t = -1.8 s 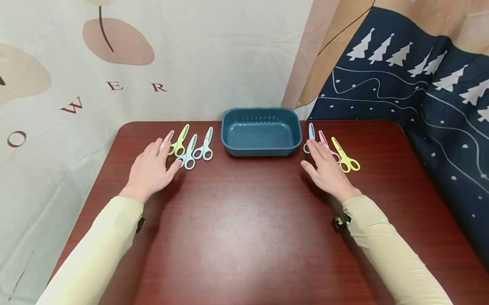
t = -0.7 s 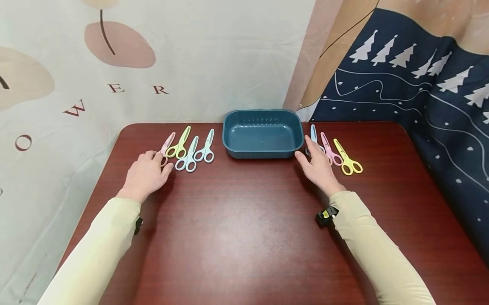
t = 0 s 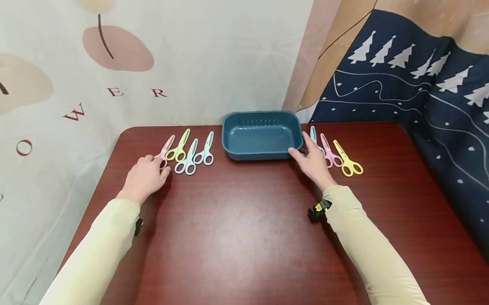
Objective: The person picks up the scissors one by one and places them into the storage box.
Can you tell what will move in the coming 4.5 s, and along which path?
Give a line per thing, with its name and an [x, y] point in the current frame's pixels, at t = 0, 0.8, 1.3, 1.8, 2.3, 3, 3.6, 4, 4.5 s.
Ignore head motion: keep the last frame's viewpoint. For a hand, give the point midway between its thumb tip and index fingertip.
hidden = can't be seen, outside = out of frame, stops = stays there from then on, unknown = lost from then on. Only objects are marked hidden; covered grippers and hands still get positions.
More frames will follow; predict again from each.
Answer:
left hand: [157, 163] [155, 166] [153, 164] [152, 163] [151, 163] [145, 156] [145, 148] [146, 146] [149, 144]

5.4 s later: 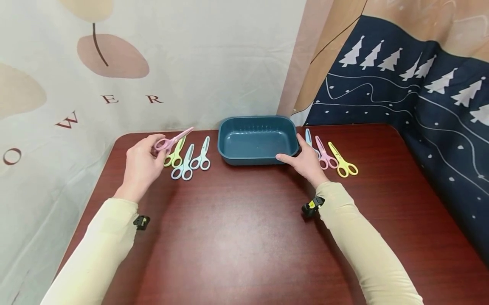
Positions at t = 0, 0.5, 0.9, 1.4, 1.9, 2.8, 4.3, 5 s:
pink scissors: [172, 141] [184, 140] [189, 138] [198, 137] [213, 135] [229, 136] [246, 141] [248, 145]
left hand: [156, 142] [168, 141] [173, 138] [182, 138] [196, 135] [214, 134] [233, 136] [235, 137]

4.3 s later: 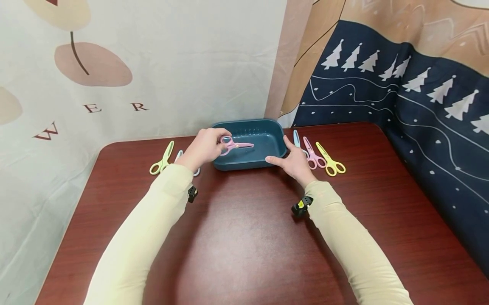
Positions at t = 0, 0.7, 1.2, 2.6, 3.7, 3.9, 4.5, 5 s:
pink scissors: [235, 145] [237, 149] [239, 152] [239, 159] stops
left hand: [221, 140] [224, 141] [223, 144] [224, 152] [223, 150] [219, 151] [205, 149] [195, 152]

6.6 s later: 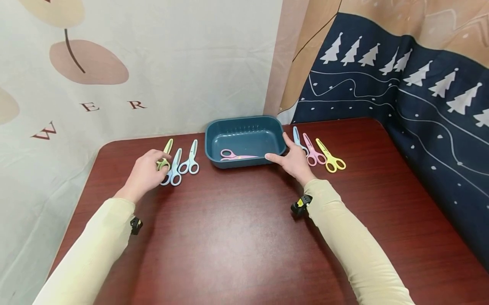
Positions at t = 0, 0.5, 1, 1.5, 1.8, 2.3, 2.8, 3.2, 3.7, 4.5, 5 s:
left hand: [160, 162] [157, 167] [155, 169] [153, 167] [154, 168] [154, 168] [154, 168] [154, 167] [150, 166] [146, 158] [145, 154]

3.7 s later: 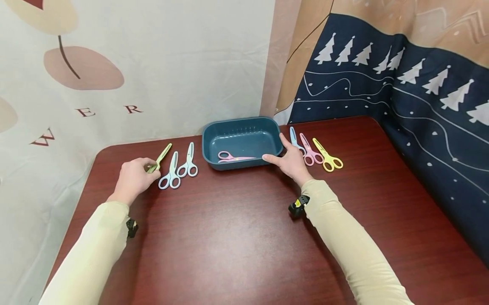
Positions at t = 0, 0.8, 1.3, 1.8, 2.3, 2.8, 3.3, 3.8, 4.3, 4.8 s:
light green scissors: [158, 160] [157, 158] [157, 156] [156, 154] [156, 152] [156, 149] [160, 145] [164, 141] [171, 139] [178, 136]
left hand: [148, 169] [144, 162] [142, 157] [140, 152] [139, 150] [140, 145] [144, 141] [147, 137] [154, 135] [161, 132]

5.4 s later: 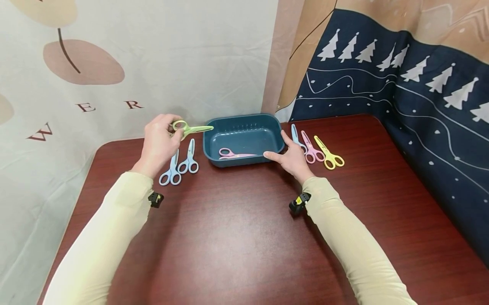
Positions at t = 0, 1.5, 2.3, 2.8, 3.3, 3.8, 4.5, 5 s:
light green scissors: [190, 130] [217, 124] [229, 126] [235, 129] [236, 135] [238, 139] [236, 143] [235, 143]
left hand: [174, 125] [201, 116] [216, 118] [223, 119] [225, 125] [224, 129] [220, 133] [217, 132]

